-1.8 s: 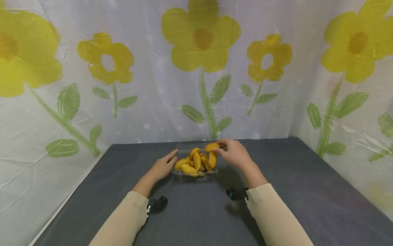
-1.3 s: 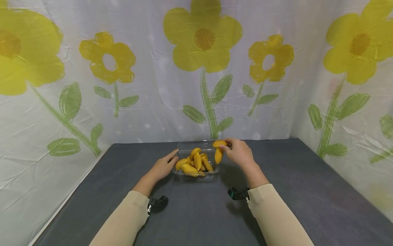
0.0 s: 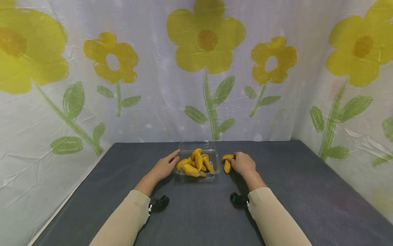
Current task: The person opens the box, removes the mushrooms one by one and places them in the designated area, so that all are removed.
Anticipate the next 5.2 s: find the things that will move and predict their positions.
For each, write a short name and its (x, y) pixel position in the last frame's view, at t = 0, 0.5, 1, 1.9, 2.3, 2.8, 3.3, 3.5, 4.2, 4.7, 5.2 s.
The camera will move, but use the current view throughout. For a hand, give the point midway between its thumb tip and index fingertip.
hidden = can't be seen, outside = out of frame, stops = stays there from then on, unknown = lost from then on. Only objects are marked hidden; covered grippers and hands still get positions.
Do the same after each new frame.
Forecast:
yellow mushroom: (198, 159) (198, 159) (198, 159) (198, 159) (198, 159) (198, 157) (200, 153) (204, 151) (210, 147) (217, 149) (228, 146)
right hand: (227, 157) (226, 157) (223, 152) (202, 154) (196, 159) (193, 161) (195, 157) (197, 154) (207, 151) (214, 147) (225, 144)

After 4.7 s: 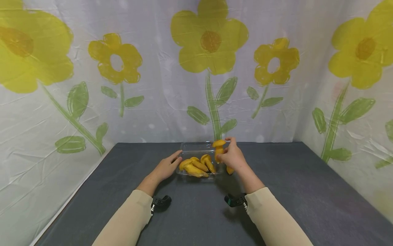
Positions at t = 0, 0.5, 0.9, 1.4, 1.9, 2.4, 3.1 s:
yellow mushroom: (219, 150) (230, 146) (240, 150) (245, 158) (244, 163) (244, 163) (245, 166)
right hand: (217, 147) (227, 144) (237, 147) (243, 154) (241, 159) (241, 159) (236, 152)

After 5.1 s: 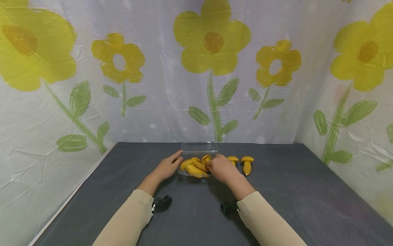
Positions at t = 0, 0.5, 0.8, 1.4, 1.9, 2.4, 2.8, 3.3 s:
yellow mushroom: (208, 162) (208, 159) (210, 156) (215, 154) (227, 152) (244, 152) (256, 155) (262, 162)
right hand: (204, 169) (202, 164) (205, 160) (212, 149) (222, 146) (240, 146) (253, 151) (261, 158)

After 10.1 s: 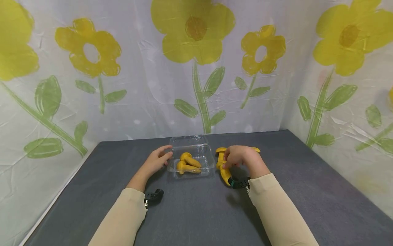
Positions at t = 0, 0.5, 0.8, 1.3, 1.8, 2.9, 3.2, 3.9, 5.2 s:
yellow mushroom: (187, 168) (187, 168) (187, 168) (187, 168) (183, 167) (190, 165) (191, 165) (200, 151) (240, 172)
right hand: (220, 165) (220, 165) (219, 160) (198, 154) (182, 166) (188, 163) (187, 164) (195, 145) (237, 165)

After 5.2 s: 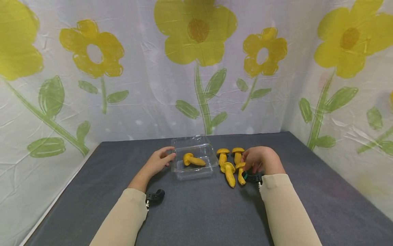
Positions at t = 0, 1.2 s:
right hand: (238, 166) (197, 157)

